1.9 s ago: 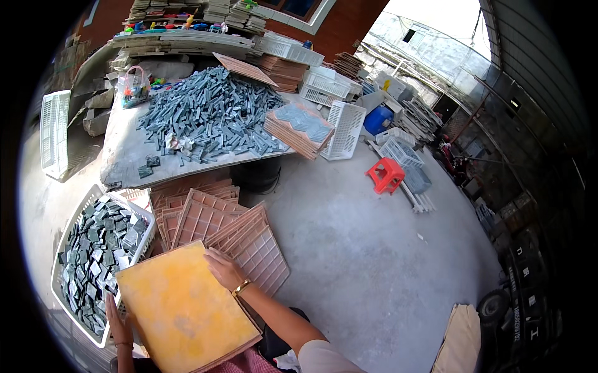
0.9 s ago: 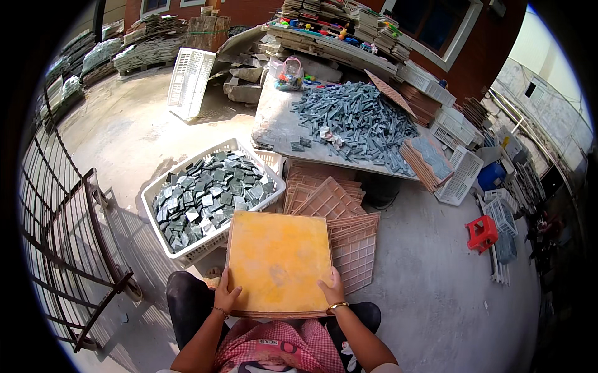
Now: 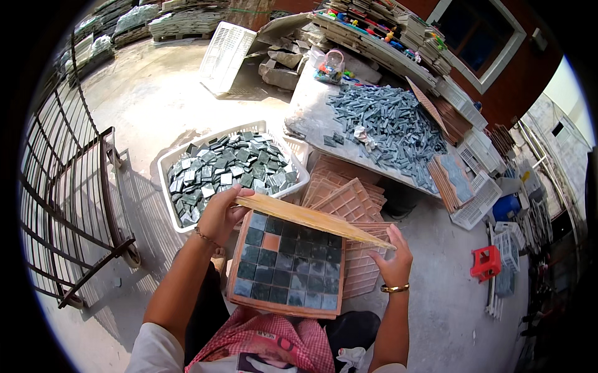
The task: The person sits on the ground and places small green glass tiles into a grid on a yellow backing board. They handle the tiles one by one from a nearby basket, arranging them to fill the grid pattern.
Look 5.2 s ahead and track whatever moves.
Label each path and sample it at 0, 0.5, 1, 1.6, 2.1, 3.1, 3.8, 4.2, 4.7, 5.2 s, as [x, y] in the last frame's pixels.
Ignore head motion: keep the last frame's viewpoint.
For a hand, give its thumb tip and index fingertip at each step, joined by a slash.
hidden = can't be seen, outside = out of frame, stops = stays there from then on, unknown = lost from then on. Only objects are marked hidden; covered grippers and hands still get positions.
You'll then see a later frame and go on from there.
yellow square backing board: [313, 220] [316, 206] [320, 203] [318, 204] [316, 207] [317, 210] [310, 211] [297, 223] [213, 163] [186, 185]
small dark green square tile: hidden hidden hidden hidden [273, 215] [271, 240] stops
left hand: [235, 186]/[252, 195] [244, 205]/[247, 204] [284, 199]/[286, 198] [283, 199]/[286, 199] [277, 218]/[279, 212] [268, 234]/[274, 232] [256, 236]/[261, 234] [173, 210]/[195, 207] [173, 187]/[173, 187] [169, 218]/[171, 222]
right hand: [369, 253]/[391, 229] [375, 227]/[380, 224] [377, 225]/[382, 221] [376, 226]/[380, 222] [374, 229]/[376, 225] [374, 231]/[376, 226] [370, 233]/[373, 229] [320, 247]/[322, 240] [327, 259]/[328, 251] [293, 244]/[304, 224]

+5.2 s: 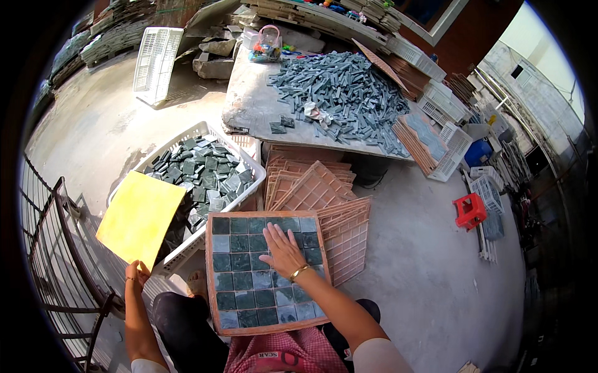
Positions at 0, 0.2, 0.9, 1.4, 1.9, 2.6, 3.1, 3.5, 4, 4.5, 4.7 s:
left hand: [137, 257]/[141, 260] [142, 250]/[135, 249] [280, 248]/[271, 219] [286, 245]/[274, 217] [304, 252]/[294, 222] [315, 266]/[312, 238] [318, 280]/[313, 251] [321, 288]/[312, 256] [332, 300]/[320, 267] [331, 313]/[327, 284] [329, 307]/[324, 279]
right hand: [266, 254]/[272, 228] [255, 255]/[267, 227] [306, 261]/[313, 251] [298, 256]/[306, 247] [308, 262]/[312, 256] [331, 251]/[323, 250] [343, 248]/[330, 249] [346, 247]/[333, 247] [343, 245]/[331, 245] [350, 247]/[339, 246] [351, 248]/[340, 248]

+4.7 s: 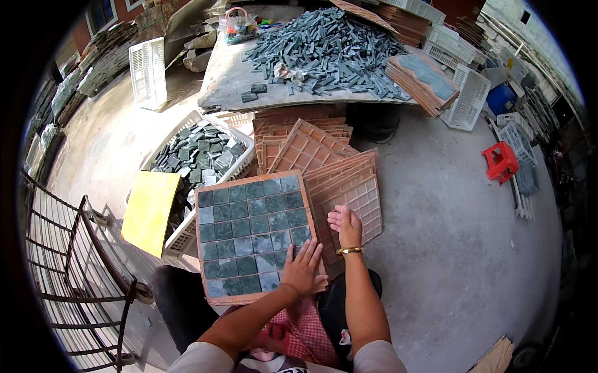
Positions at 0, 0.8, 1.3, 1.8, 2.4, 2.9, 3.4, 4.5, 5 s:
left hand: [326, 274]/[318, 243] [302, 254]/[286, 226] [335, 270]/[319, 239] [297, 269]/[272, 238] [295, 264]/[268, 237] [266, 237]/[237, 213] [261, 225]/[240, 201] [240, 212]/[223, 189] [232, 226]/[214, 203]
right hand: [344, 206]/[335, 207] [327, 204]/[320, 204] [338, 205]/[331, 205] [346, 203]/[336, 202] [336, 206]/[328, 208] [333, 207]/[326, 207] [335, 207]/[329, 208] stops

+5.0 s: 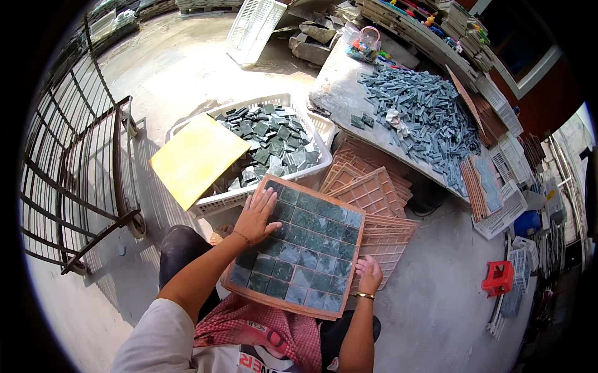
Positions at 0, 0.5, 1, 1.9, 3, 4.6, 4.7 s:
left hand: [281, 227]/[275, 196] [277, 265]/[270, 232] [305, 309]/[304, 272] [259, 275]/[245, 238] [314, 342]/[323, 329] [282, 286]/[280, 284] [282, 287]/[280, 285]
right hand: [371, 259]/[365, 256] [361, 255]/[357, 252] [362, 255]/[358, 253] [411, 299]/[401, 293] [344, 351]/[345, 349] [280, 316]/[285, 302] [278, 315]/[285, 301]

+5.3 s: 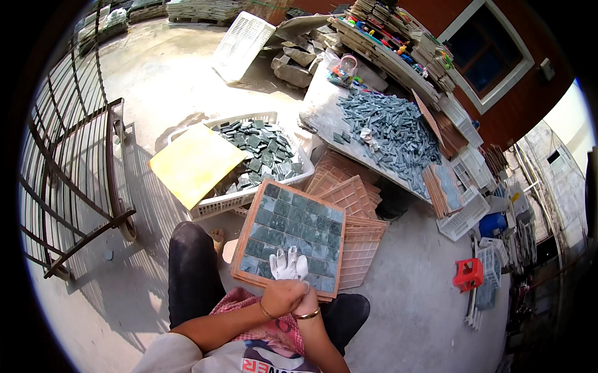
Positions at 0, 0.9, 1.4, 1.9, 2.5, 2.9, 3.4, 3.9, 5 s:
left hand: [302, 292]/[302, 289] [313, 317]/[312, 312] [291, 276]/[289, 280] [289, 282]/[286, 284] [277, 267]/[276, 260] [305, 297]/[305, 291] [305, 317]/[302, 312] [286, 301]/[284, 300] [290, 320]/[294, 316]
right hand: [300, 278]/[292, 271] [312, 270]/[291, 272] [313, 275]/[285, 277] [302, 303]/[281, 291] [327, 272]/[305, 263] [329, 257]/[308, 247] [291, 262]/[290, 257] [264, 282]/[275, 272] [343, 275]/[331, 266]

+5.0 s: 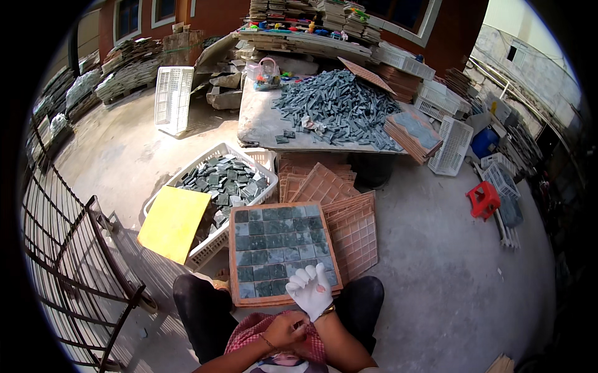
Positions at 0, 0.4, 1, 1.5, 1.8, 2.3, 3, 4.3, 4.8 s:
yellow square backing board: [174, 222] [174, 222] [174, 222] [174, 222] [174, 222] [174, 222] [174, 222] [168, 219] [174, 159]
left hand: [304, 326]/[306, 322] [283, 306]/[291, 305] [305, 309]/[303, 308] [269, 248]/[255, 231] [270, 251]/[255, 232] [272, 247]/[262, 226] [297, 286]/[289, 260] [171, 236]/[176, 237] [194, 221]/[186, 202]
right hand: [328, 267]/[310, 264] [302, 287]/[270, 284] [263, 355]/[243, 343] [317, 273]/[311, 271] [312, 265]/[312, 260] [346, 257]/[346, 255] [345, 256]/[343, 254] [361, 256]/[358, 259] [340, 246]/[345, 234]

